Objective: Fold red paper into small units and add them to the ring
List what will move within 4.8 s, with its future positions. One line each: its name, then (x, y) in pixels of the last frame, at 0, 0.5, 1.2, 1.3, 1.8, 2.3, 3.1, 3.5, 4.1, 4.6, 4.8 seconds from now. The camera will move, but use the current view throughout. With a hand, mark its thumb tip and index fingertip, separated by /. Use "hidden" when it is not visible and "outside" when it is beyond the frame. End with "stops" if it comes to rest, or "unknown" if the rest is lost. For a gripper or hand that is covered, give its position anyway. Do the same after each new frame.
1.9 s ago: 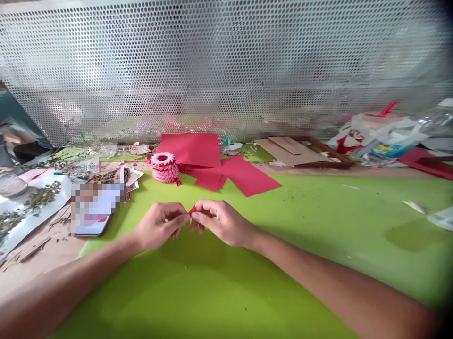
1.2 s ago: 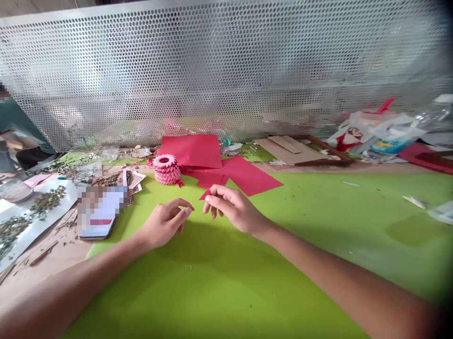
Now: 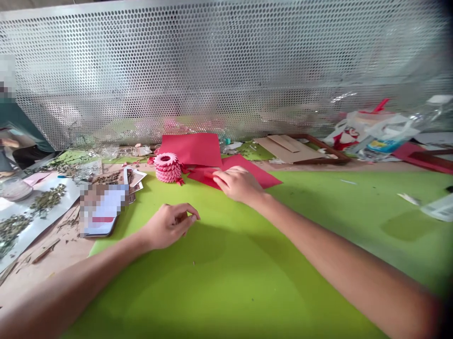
red paper sheet: (210, 180) (210, 212) (203, 207) (202, 206) (200, 208) (199, 208) (198, 205) (202, 200) (214, 182) (193, 191) (173, 174)
left hand: (193, 217)/(197, 221) (187, 215)/(199, 207) (189, 205)/(187, 194) (188, 204)/(186, 194) (189, 204)/(189, 201) (188, 203)/(187, 202) (187, 200)/(185, 195) (195, 211)/(192, 190) (173, 186)/(169, 170) (186, 199)/(184, 203) (175, 186)/(169, 192)
right hand: (216, 179)/(213, 175) (202, 201)/(199, 200) (200, 202)/(196, 202) (198, 206)/(193, 196) (198, 205)/(192, 199) (198, 206)/(192, 199) (191, 220)/(192, 221) (193, 216)/(192, 217) (207, 196)/(209, 203) (197, 200)/(198, 205) (211, 181)/(212, 187)

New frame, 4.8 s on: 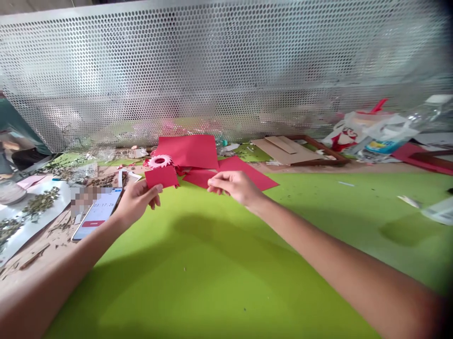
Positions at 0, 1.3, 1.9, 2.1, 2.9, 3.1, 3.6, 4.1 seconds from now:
red paper sheet: (161, 177) (187, 224) (193, 213) (193, 225) (184, 208) (187, 208) (181, 219) (186, 217)
left hand: (168, 189)/(163, 195) (179, 215)/(183, 219) (171, 202)/(173, 205) (182, 215)/(185, 219) (174, 199)/(173, 209) (184, 211)/(183, 196) (175, 202)/(178, 193) (173, 205)/(182, 203)
right hand: (205, 184)/(206, 189) (188, 214)/(189, 219) (197, 206)/(196, 211) (193, 213)/(189, 217) (194, 208)/(198, 211) (193, 208)/(203, 214) (188, 222)/(196, 227) (187, 211)/(190, 215)

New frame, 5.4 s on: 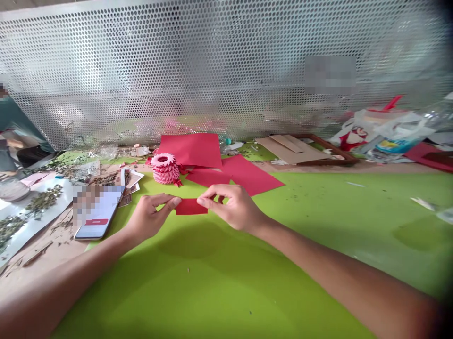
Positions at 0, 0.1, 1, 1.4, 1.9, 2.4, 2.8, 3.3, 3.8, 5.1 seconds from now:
red paper sheet: (191, 206) (192, 200) (191, 212) (190, 216) (187, 208) (188, 202) (194, 210) (190, 209) stops
left hand: (178, 199)/(179, 208) (175, 193)/(177, 199) (174, 199)/(176, 202) (183, 210)/(185, 212) (175, 201)/(177, 205) (185, 213)/(185, 192) (174, 203)/(188, 201) (180, 211)/(186, 204) (180, 211)/(191, 202) (181, 211)/(187, 201)
right hand: (199, 200)/(199, 204) (201, 196)/(201, 201) (196, 206)/(195, 210) (196, 210)/(193, 214) (205, 198)/(203, 202) (193, 205)/(197, 210) (193, 218)/(203, 218) (197, 213)/(191, 203) (199, 211)/(188, 202) (197, 212)/(188, 200)

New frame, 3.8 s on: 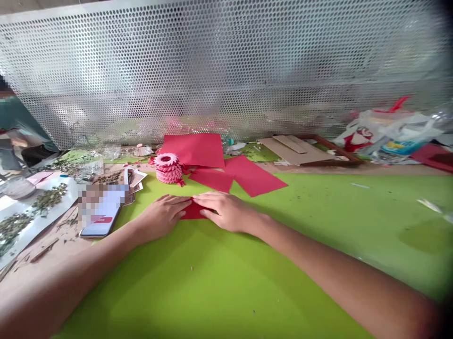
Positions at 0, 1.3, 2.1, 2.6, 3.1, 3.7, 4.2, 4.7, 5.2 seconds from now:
red paper sheet: (193, 210) (191, 208) (199, 208) (202, 207) (197, 216) (194, 208) (195, 207) (200, 222) (199, 226)
small red paper rectangle: hidden hidden (182, 206) (177, 197) (189, 190) stops
left hand: (183, 210)/(193, 201) (184, 210)/(190, 200) (179, 208)/(185, 198) (175, 200)/(181, 185) (187, 208)/(190, 206) (183, 210)/(188, 192) (184, 212)/(191, 190) (192, 231)/(198, 213) (193, 228)/(196, 209)
right hand: (201, 211)/(191, 201) (199, 211)/(190, 199) (201, 210)/(190, 199) (199, 209)/(192, 202) (192, 205)/(187, 214) (195, 203)/(199, 210) (195, 203)/(207, 210) (192, 211)/(202, 218) (191, 222)/(193, 223)

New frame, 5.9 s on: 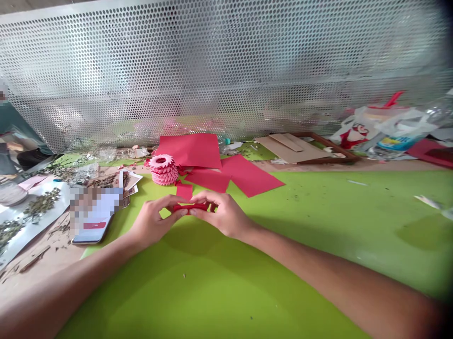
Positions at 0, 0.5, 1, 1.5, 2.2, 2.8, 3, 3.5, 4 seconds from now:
red paper sheet: (190, 207) (188, 208) (189, 209) (195, 208) (192, 207) (192, 205) (192, 204) (187, 197) (175, 185)
left hand: (185, 211)/(187, 204) (184, 208)/(188, 207) (183, 209)/(189, 208) (184, 208)/(188, 209) (186, 211)/(187, 196) (188, 212)/(184, 222) (185, 210)/(181, 221) (182, 206)/(177, 218) (175, 192)/(173, 202)
right hand: (189, 211)/(188, 204) (189, 209)/(188, 205) (190, 208)/(189, 206) (185, 214)/(189, 218) (187, 212)/(193, 219) (190, 210)/(195, 218) (190, 209)/(195, 217) (194, 203)/(197, 207) (199, 201)/(199, 204)

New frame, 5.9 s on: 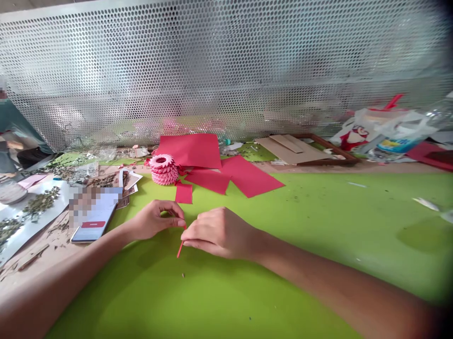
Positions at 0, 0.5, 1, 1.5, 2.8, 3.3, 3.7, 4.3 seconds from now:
red paper sheet: (183, 240) (184, 234) (186, 233) (185, 231) (190, 219) (192, 220) (192, 220) (188, 212)
left hand: (185, 222)/(182, 222) (184, 220)/(181, 220) (185, 219)/(183, 221) (186, 220)/(183, 221) (189, 219)/(187, 221) (189, 219)/(185, 222) (186, 219)/(185, 221) (181, 211)/(181, 212)
right hand: (188, 245)/(184, 241) (189, 238)/(188, 236) (191, 237)/(191, 237) (190, 233)/(191, 232) (196, 219)/(197, 225) (195, 224)/(198, 228) (199, 226)/(198, 227) (191, 224)/(190, 207)

